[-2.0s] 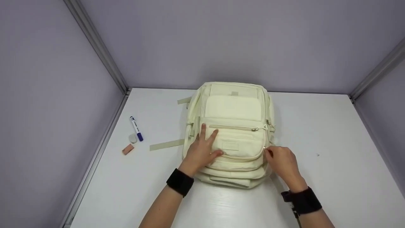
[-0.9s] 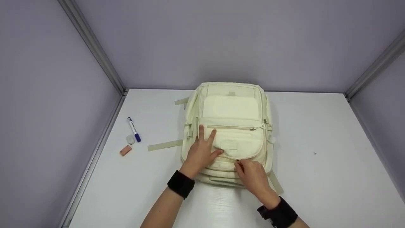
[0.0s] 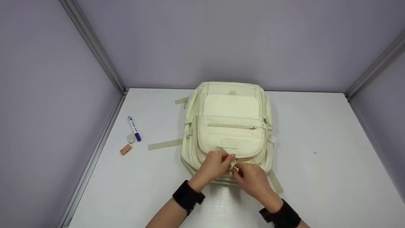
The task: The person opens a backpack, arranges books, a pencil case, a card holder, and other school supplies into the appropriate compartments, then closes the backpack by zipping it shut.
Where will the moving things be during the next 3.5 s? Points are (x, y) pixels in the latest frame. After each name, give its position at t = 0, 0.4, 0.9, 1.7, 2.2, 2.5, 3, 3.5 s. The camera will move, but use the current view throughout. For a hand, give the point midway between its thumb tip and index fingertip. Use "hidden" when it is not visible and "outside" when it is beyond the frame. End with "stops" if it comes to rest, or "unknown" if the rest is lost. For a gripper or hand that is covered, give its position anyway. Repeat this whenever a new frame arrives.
left hand: (234, 158) (233, 161) (233, 160) (211, 155) (197, 145) (195, 137) (193, 127) (194, 121)
right hand: (235, 170) (235, 166) (238, 153) (240, 154) (243, 150) (244, 149) (244, 149) (243, 146)

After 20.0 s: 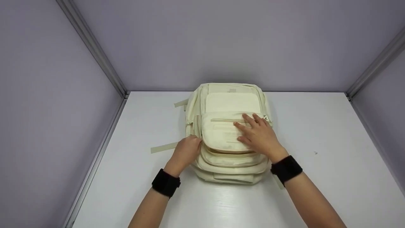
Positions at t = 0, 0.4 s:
left hand: (202, 143) (205, 155)

